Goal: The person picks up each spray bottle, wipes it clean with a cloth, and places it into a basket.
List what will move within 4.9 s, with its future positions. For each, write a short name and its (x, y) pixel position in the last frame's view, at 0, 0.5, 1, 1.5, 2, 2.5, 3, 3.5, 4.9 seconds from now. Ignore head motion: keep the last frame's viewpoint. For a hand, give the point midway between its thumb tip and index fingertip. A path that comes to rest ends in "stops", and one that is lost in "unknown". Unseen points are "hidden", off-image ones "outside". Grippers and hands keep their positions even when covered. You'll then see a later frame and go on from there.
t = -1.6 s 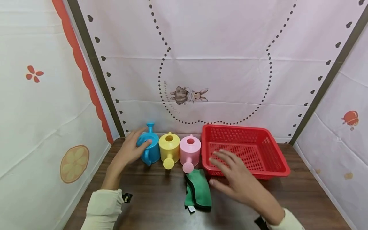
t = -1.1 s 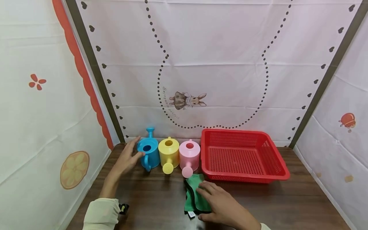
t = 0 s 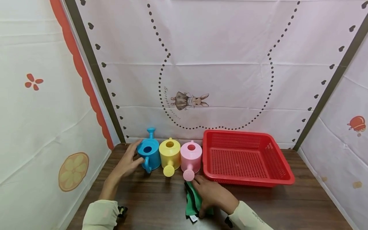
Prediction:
blue watering can: (149, 154) (149, 154) (149, 154) (149, 153) (149, 154) (141, 142) (166, 126) (193, 134) (196, 142)
green cloth with black trim: (194, 199) (196, 201) (197, 204) (198, 206) (199, 207) (210, 201) (231, 148) (220, 127) (223, 134)
left hand: (137, 148) (137, 152) (137, 149) (141, 147) (141, 147) (133, 138) (158, 126) (187, 133) (190, 140)
right hand: (186, 196) (188, 201) (188, 200) (191, 205) (192, 207) (201, 196) (223, 143) (211, 122) (212, 128)

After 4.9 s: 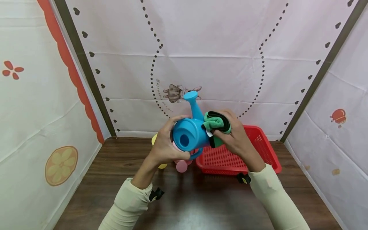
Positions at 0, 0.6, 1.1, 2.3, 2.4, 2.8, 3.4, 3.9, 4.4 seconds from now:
blue watering can: (189, 134) (188, 134) (185, 136) (189, 132) (187, 132) (183, 131) (187, 128) (185, 127) (180, 126)
green cloth with black trim: (216, 127) (213, 128) (201, 131) (210, 128) (206, 129) (199, 131) (211, 127) (207, 128) (195, 131)
left hand: (183, 133) (182, 133) (185, 135) (180, 131) (181, 131) (184, 130) (178, 126) stops
right hand: (205, 121) (201, 122) (189, 128) (198, 123) (195, 125) (188, 129) (201, 125) (197, 126) (184, 132)

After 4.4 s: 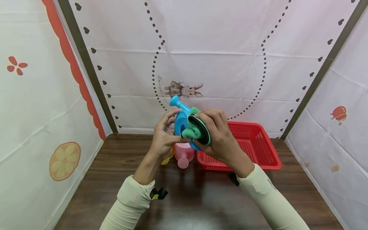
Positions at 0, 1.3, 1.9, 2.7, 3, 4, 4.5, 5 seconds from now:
blue watering can: (182, 123) (189, 125) (183, 127) (184, 125) (187, 124) (183, 131) (188, 130) (190, 130)
green cloth with black trim: (197, 128) (219, 122) (200, 127) (204, 120) (213, 118) (199, 129) (212, 124) (219, 125)
left hand: (179, 123) (174, 122) (181, 126) (176, 124) (174, 123) (182, 131) (178, 129) (179, 129)
right hand: (187, 129) (209, 119) (189, 125) (193, 118) (204, 115) (188, 128) (201, 120) (208, 121)

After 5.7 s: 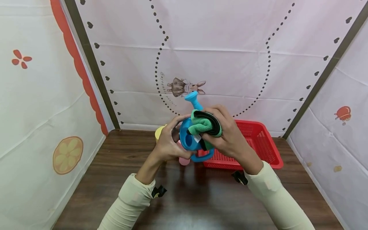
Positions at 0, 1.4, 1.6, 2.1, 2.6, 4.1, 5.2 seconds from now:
blue watering can: (189, 136) (192, 136) (191, 136) (195, 132) (194, 125) (191, 120) (192, 119)
green cloth with black trim: (205, 126) (207, 125) (206, 125) (221, 122) (232, 118) (228, 114) (227, 130)
left hand: (185, 133) (188, 134) (186, 134) (181, 131) (170, 121) (169, 115) (169, 115)
right hand: (193, 122) (195, 121) (194, 121) (210, 117) (221, 112) (215, 109) (215, 124)

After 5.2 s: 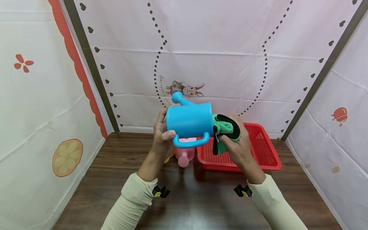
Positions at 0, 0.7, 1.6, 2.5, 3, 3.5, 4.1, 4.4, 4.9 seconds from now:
blue watering can: (190, 121) (194, 125) (193, 120) (194, 123) (195, 125) (197, 126) (193, 121) (193, 123) (195, 126)
green cloth with black trim: (225, 131) (230, 123) (229, 129) (229, 120) (230, 115) (230, 119) (229, 127) (229, 127) (230, 119)
left hand: (168, 117) (172, 121) (172, 118) (172, 119) (177, 130) (177, 129) (173, 121) (174, 122) (176, 126)
right hand: (213, 126) (217, 117) (217, 124) (217, 114) (217, 110) (218, 114) (217, 121) (217, 120) (216, 113)

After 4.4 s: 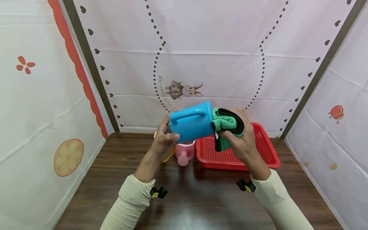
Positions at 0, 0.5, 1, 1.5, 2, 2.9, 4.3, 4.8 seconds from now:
green cloth with black trim: (227, 126) (227, 117) (227, 115) (227, 120) (226, 122) (226, 115) (227, 117) (227, 118)
left hand: (173, 122) (175, 125) (174, 124) (172, 117) (171, 114) (172, 116) (174, 117) (170, 114)
right hand: (215, 119) (214, 112) (214, 110) (216, 116) stops

